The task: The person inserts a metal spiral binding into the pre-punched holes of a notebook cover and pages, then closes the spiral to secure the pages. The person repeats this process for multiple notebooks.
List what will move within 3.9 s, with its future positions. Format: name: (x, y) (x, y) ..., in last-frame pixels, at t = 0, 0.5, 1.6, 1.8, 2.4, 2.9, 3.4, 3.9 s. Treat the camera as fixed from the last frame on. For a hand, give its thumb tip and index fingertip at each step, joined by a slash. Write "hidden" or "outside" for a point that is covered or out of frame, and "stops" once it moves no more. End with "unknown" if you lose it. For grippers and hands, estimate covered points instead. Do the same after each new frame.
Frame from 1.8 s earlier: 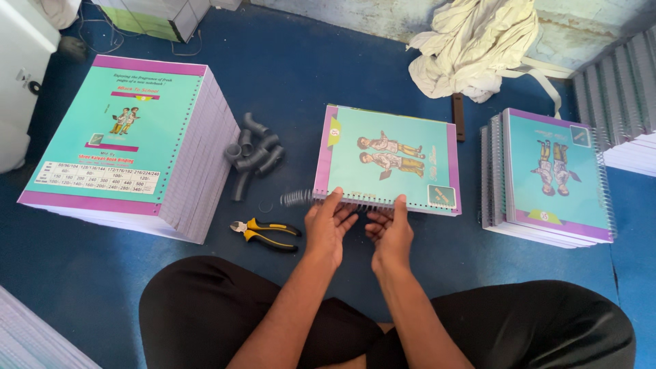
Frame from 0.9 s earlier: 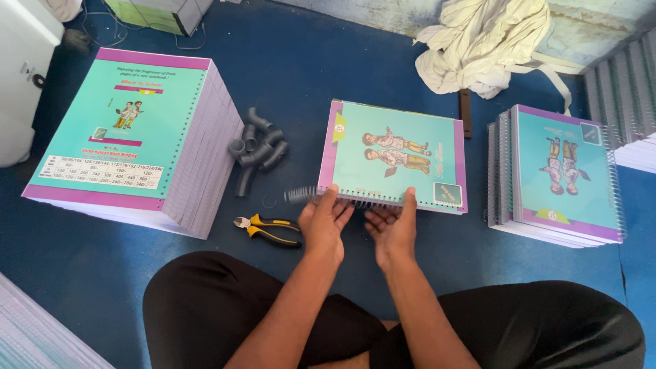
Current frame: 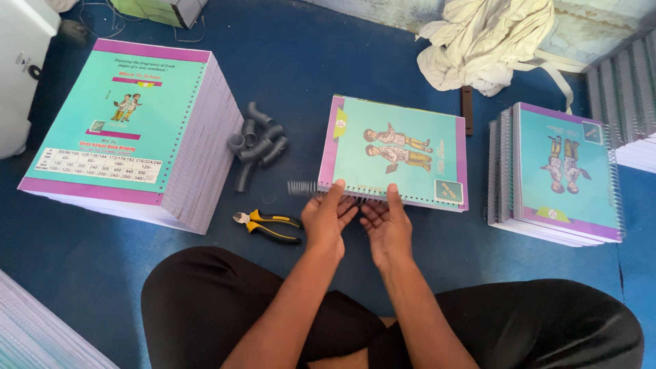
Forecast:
left hand: (339, 184)/(337, 191) (332, 185)/(338, 184) (338, 180)/(340, 187) (338, 187)/(338, 185) (336, 182)/(342, 188) (329, 183)/(321, 190) (328, 184)/(331, 183) (337, 182)/(334, 197)
right hand: (393, 188)/(378, 195) (385, 188)/(378, 196) (384, 195)/(384, 191) (388, 188)/(381, 198) (382, 196)/(385, 194) (387, 196)/(389, 192) (389, 193)/(389, 201) (393, 201)/(391, 196)

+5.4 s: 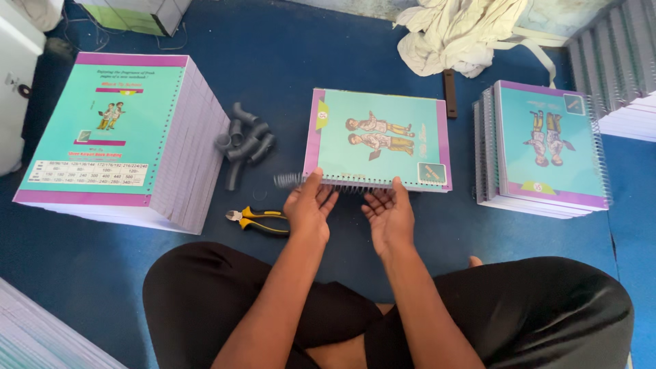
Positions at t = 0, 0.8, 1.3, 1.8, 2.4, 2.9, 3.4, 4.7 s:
left hand: (317, 173)/(315, 181) (324, 168)/(319, 181) (349, 180)/(344, 179) (333, 171)/(338, 173) (328, 168)/(326, 179) (317, 173)/(316, 173) (309, 165)/(318, 168) (306, 171)/(304, 175)
right hand: (398, 180)/(383, 187) (398, 177)/(380, 181) (396, 170)/(377, 187) (378, 179)/(380, 186) (389, 179)/(378, 180) (401, 176)/(380, 189) (368, 182)/(371, 181) (363, 175)/(358, 175)

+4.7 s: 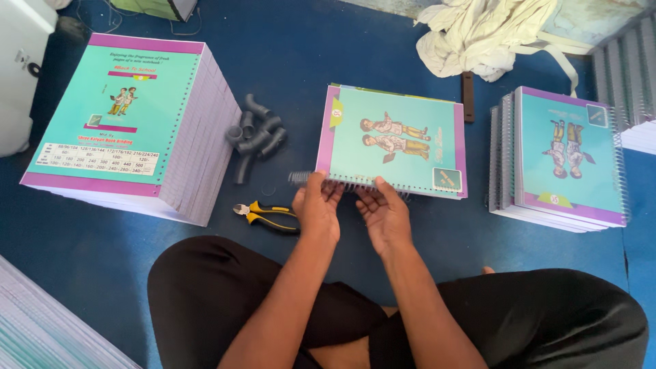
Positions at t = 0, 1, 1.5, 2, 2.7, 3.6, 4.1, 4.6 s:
left hand: (321, 172)/(319, 176) (334, 167)/(327, 181) (357, 175)/(353, 174) (341, 164)/(345, 170) (348, 173)/(350, 182) (359, 173)/(356, 181) (340, 180)/(336, 183) (331, 180)/(329, 175)
right hand: (380, 179)/(374, 179) (387, 181)/(380, 181) (390, 175)/(379, 186) (401, 185)/(386, 183) (417, 179)/(400, 181) (396, 189)/(399, 181) (406, 180)/(387, 181) (392, 191)/(392, 185)

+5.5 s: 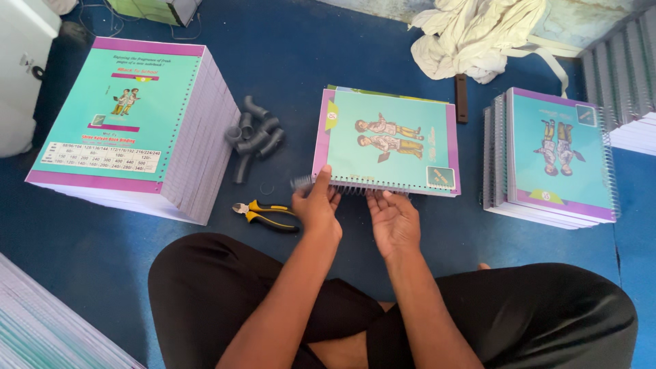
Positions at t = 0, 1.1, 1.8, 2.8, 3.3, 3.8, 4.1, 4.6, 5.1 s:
left hand: (326, 168)/(316, 180) (350, 181)/(352, 181) (336, 166)/(342, 175) (331, 182)/(325, 181) (330, 166)/(331, 175) (340, 182)/(335, 177) (341, 166)/(336, 183) (328, 179)/(330, 177) (347, 174)/(349, 176)
right hand: (387, 193)/(389, 184) (392, 181)/(389, 188) (416, 188)/(396, 188) (419, 180)/(400, 187) (400, 195)/(405, 179) (403, 178)/(399, 190) (390, 189)/(390, 178) (393, 178)/(380, 185) (386, 186)/(385, 187)

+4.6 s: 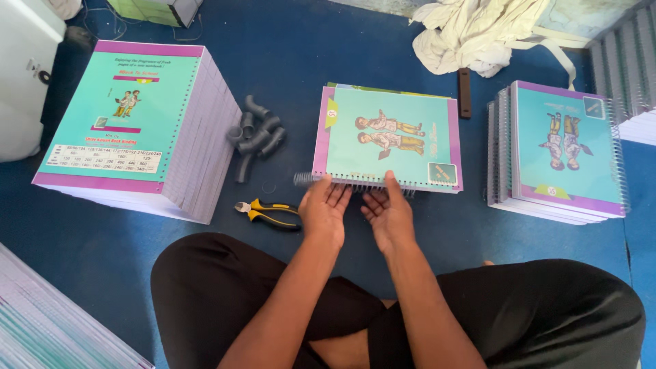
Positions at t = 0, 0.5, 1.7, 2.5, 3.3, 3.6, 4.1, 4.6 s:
left hand: (325, 177)/(327, 175) (343, 172)/(346, 174) (326, 168)/(326, 183) (347, 179)/(341, 175) (349, 168)/(344, 178) (344, 178)/(341, 174) (350, 167)/(348, 175) (339, 177)/(335, 173)
right hand: (390, 175)/(378, 182) (383, 183)/(383, 184) (408, 180)/(397, 178) (424, 174)/(400, 187) (419, 177)/(397, 187) (420, 174)/(400, 191) (418, 181)/(409, 179) (422, 173)/(403, 188)

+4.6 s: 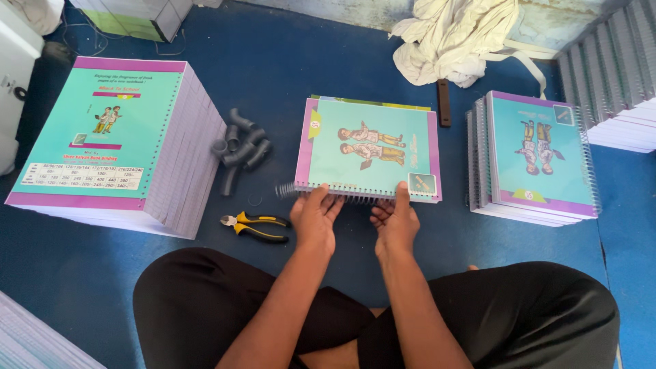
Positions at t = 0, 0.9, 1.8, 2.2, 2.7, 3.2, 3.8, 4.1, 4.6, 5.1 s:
left hand: (324, 187)/(320, 184) (318, 187)/(315, 187) (310, 184)/(309, 191) (303, 175)/(316, 179) (340, 184)/(334, 191) (314, 183)/(320, 180) (308, 177)/(314, 187) (309, 182)/(312, 188) (304, 172)/(316, 177) (324, 180)/(320, 189)
right hand: (404, 182)/(387, 197) (386, 183)/(369, 186) (371, 187)/(361, 189) (358, 194)/(363, 192) (371, 191)/(367, 188) (381, 185)/(377, 193) (387, 190)/(380, 191) (389, 186)/(379, 194) (407, 193)/(387, 197) (386, 189)/(379, 187)

